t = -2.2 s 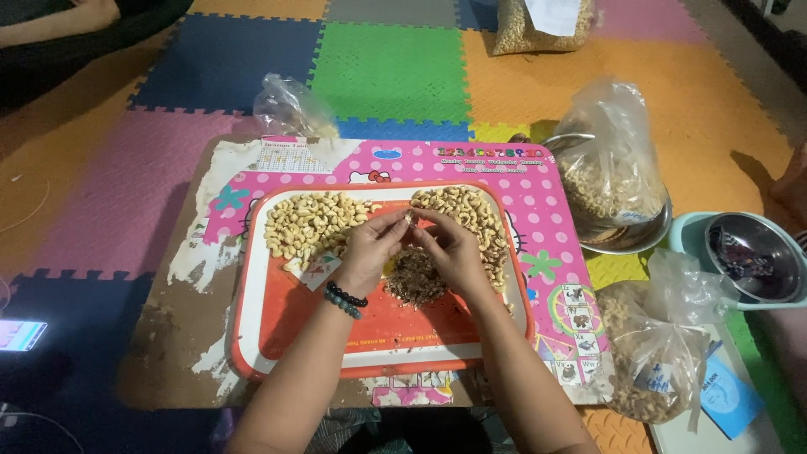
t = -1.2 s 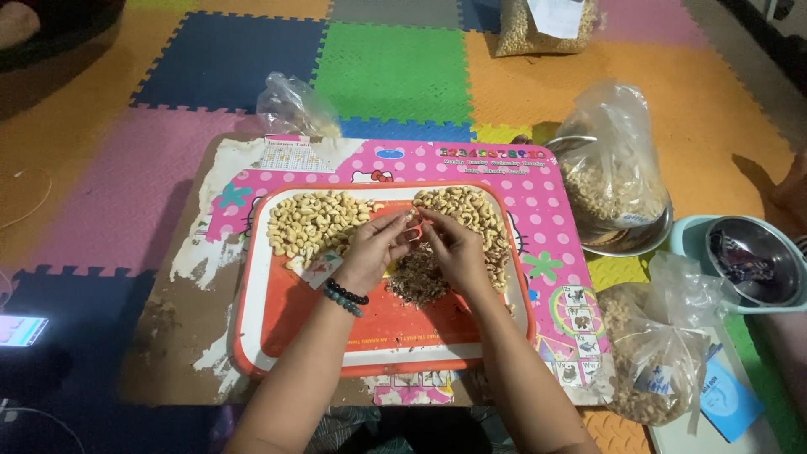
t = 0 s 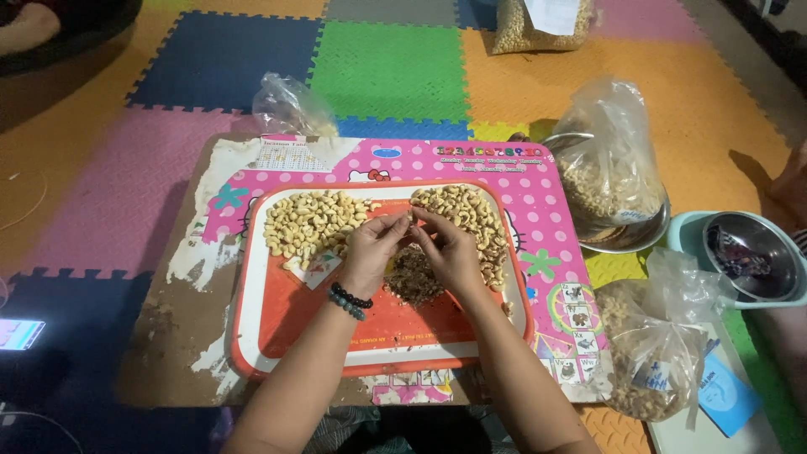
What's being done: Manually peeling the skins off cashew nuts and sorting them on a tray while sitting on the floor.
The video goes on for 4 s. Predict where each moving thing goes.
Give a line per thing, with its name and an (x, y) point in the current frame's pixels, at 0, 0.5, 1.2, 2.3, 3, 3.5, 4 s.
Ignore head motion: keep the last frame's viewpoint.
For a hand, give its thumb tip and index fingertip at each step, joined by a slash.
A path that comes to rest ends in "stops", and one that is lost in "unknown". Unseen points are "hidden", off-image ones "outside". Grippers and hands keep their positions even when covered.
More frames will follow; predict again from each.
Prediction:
small dark-handled peeling knife: (420, 226) hidden hidden (508, 263) (498, 268) (462, 247) (422, 224)
cashew nut: (411, 216) (409, 221) (407, 219) (380, 214) (380, 214) (380, 214) hidden
left hand: (408, 220)/(406, 218) (404, 218)/(405, 222) (403, 216)/(405, 222) (365, 202)/(353, 192) (413, 233)/(413, 223) (411, 234)/(409, 226) (403, 219)/(402, 211)
right hand: (413, 229)/(414, 209) (421, 226)/(417, 215) (420, 228)/(416, 215) (441, 238)/(435, 213) (432, 240)/(428, 203) (419, 233)/(432, 183) (418, 230)/(413, 209)

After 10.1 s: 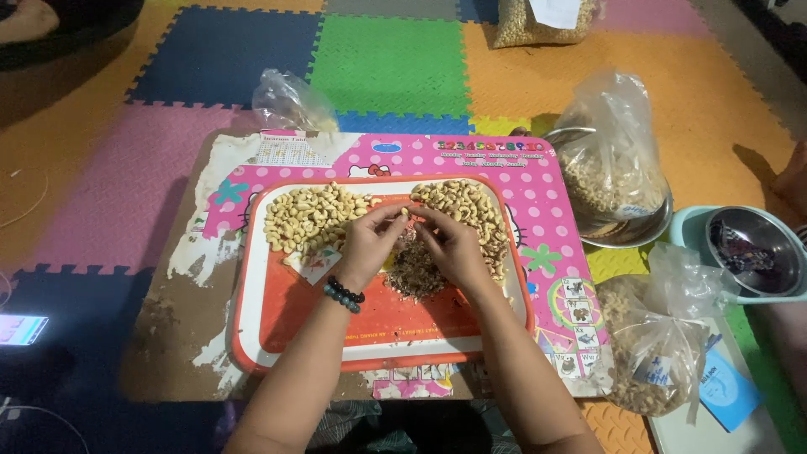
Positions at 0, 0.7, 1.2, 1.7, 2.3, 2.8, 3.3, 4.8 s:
small dark-handled peeling knife: hidden (430, 216) (507, 269) hidden hidden hidden hidden hidden
cashew nut: (405, 212) (403, 215) (379, 215) hidden hidden hidden hidden hidden
cashew nut: hidden hidden hidden (419, 222) (402, 210) (406, 212) stops
left hand: (406, 216)/(404, 202) (404, 218)/(403, 213) (387, 219)/(385, 203) (423, 231)/(417, 218) (402, 217)/(399, 202) (403, 215)/(403, 206) (402, 218)/(404, 214) (404, 223)/(402, 219)
right hand: (418, 227)/(412, 210) (435, 220)/(425, 201) (442, 246)/(434, 214) (420, 222)/(437, 190) (420, 224)/(414, 208) stops

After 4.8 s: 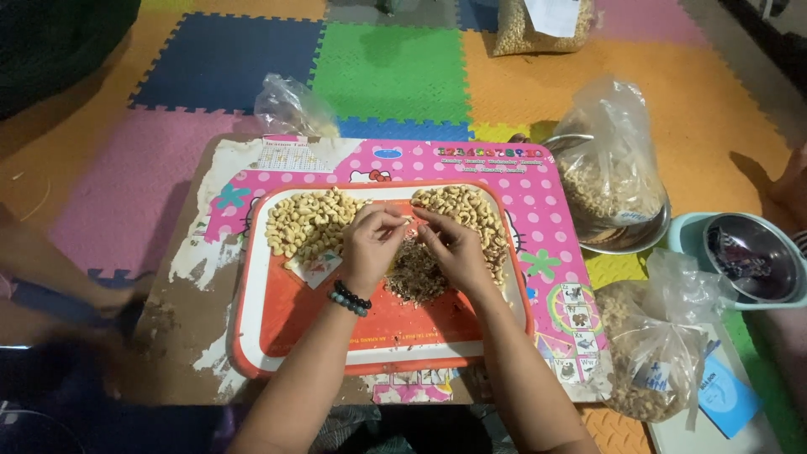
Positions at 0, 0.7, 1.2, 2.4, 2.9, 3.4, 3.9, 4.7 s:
right hand: (419, 229)/(414, 211) (415, 228)/(415, 206) (423, 224)/(417, 209) (426, 218)/(420, 206) (421, 224)/(416, 205) (422, 224)/(419, 204) (446, 215)/(441, 197) (422, 235)/(417, 219)

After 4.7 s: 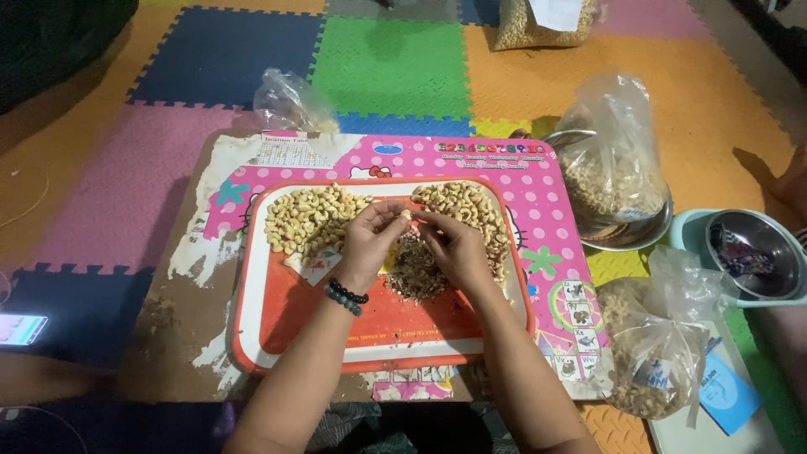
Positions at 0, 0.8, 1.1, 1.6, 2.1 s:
left hand: (406, 219)/(400, 206) (369, 210)/(369, 197) (396, 226)/(401, 216) (421, 253)/(424, 245) (419, 232)/(419, 221)
right hand: (422, 234)/(417, 217) (458, 221)/(460, 194) (456, 231)/(453, 204) (448, 228)/(456, 201) (428, 225)/(437, 194)

